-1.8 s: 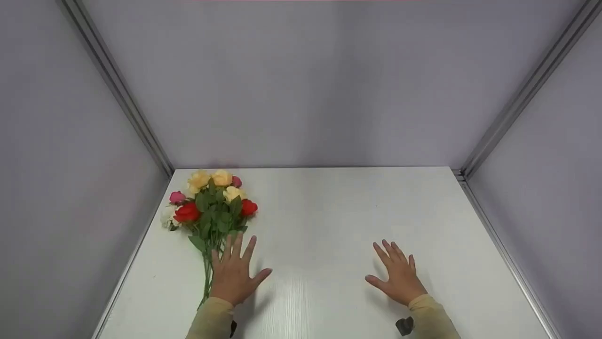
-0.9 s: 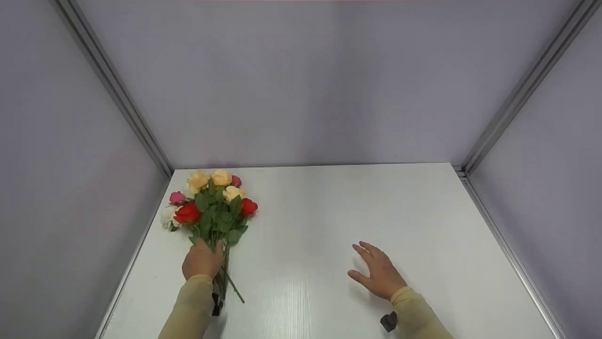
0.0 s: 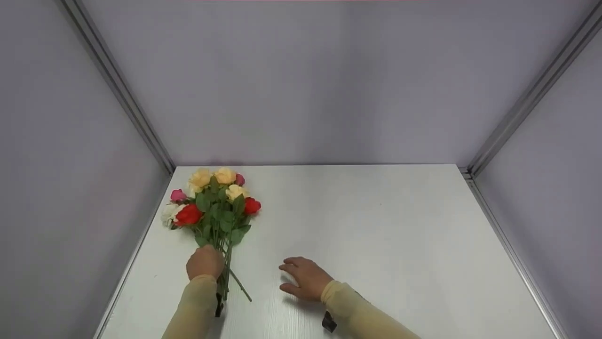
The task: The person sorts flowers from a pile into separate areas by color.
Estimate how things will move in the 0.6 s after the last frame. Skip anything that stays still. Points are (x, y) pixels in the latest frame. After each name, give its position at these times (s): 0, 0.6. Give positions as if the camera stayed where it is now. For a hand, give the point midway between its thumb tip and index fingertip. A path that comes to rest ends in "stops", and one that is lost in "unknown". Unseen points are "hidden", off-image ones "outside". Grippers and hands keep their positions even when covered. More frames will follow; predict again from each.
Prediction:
right hand: (279, 277) (248, 285)

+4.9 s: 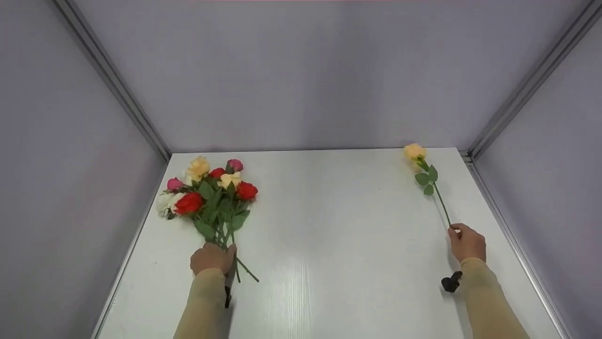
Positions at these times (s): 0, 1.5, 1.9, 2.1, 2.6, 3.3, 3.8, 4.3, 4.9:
yellow rose: (229, 205) (229, 205) (229, 205) (229, 205) (229, 209) (226, 209) (263, 211) (312, 207) (316, 207)
left hand: (222, 254) (220, 253) (215, 249) (221, 246) (229, 250) (238, 247) (284, 247) (331, 258) (335, 258)
right hand: (450, 229) (455, 242) (457, 238) (446, 236) (412, 242) (388, 249) (353, 259) (332, 265) (332, 269)

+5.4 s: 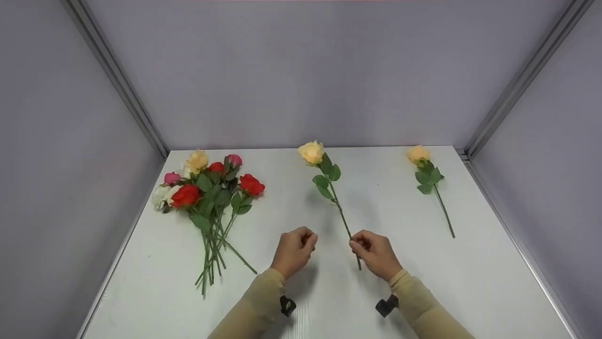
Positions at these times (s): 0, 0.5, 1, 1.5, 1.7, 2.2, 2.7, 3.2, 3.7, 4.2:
yellow rose: (331, 186) (401, 167) (446, 165) (453, 176) (447, 177) (444, 179) stops
left hand: (314, 239) (229, 237) (212, 243) stops
right hand: (350, 243) (409, 222) (454, 213) (461, 215) (459, 217) (454, 220) (449, 220) (458, 222) (451, 209) (428, 216)

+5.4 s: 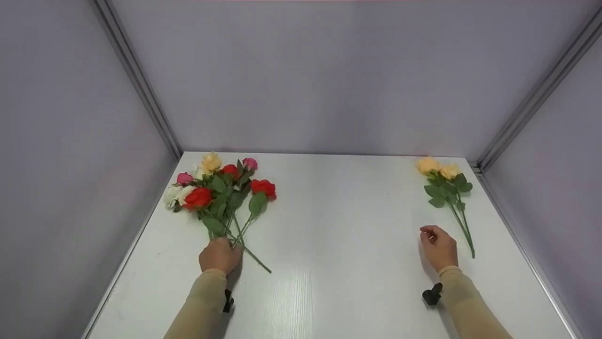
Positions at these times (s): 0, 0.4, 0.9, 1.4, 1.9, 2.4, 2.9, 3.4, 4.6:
red rose: (216, 219) (216, 219) (206, 213) (240, 194) (306, 186) (309, 189) (372, 172) (396, 177) (388, 186)
left hand: (233, 250) (245, 256) (228, 244) (266, 228) (324, 238) (325, 242) (239, 234) (219, 246) (218, 245)
right hand: (421, 232) (421, 233) (418, 234) (381, 235) (332, 261) (334, 265) (380, 237) (403, 230) (402, 235)

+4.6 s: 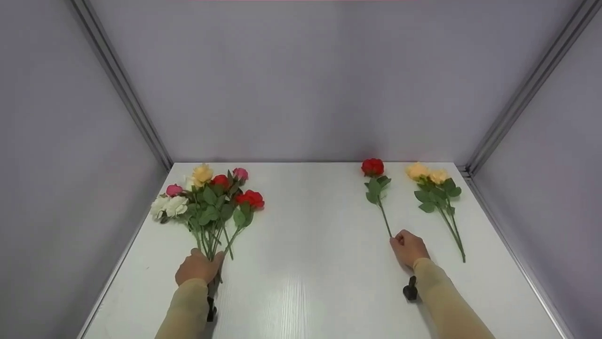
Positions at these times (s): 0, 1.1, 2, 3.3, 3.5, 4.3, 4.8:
white rose: (196, 205) (196, 205) (196, 207) (157, 197) (166, 180) (297, 197) (320, 189)
left hand: (209, 257) (205, 257) (208, 255) (176, 235) (192, 224) (313, 241) (300, 243)
right hand: (393, 241) (391, 241) (391, 242) (390, 241) (393, 237) (321, 268) (329, 257)

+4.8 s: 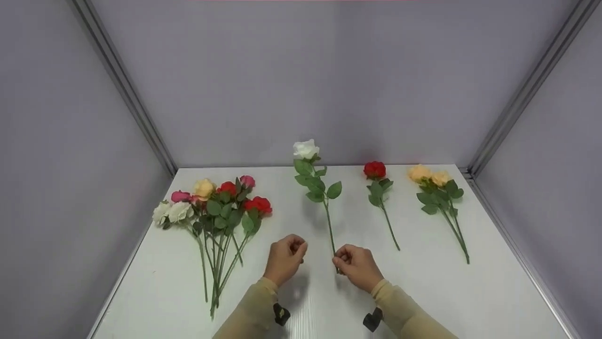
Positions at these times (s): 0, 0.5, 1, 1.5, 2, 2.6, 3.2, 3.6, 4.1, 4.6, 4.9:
white rose: (323, 192) (338, 185) (335, 192) stops
left hand: (303, 245) (216, 253) (217, 263) (218, 269) (214, 266) (213, 266) (212, 266) (211, 267) (212, 261) (231, 241) (232, 245)
right hand: (332, 260) (344, 238) (339, 238) (339, 240) (340, 240) (340, 241) (341, 240) (341, 242) (346, 240) (334, 247) (315, 257)

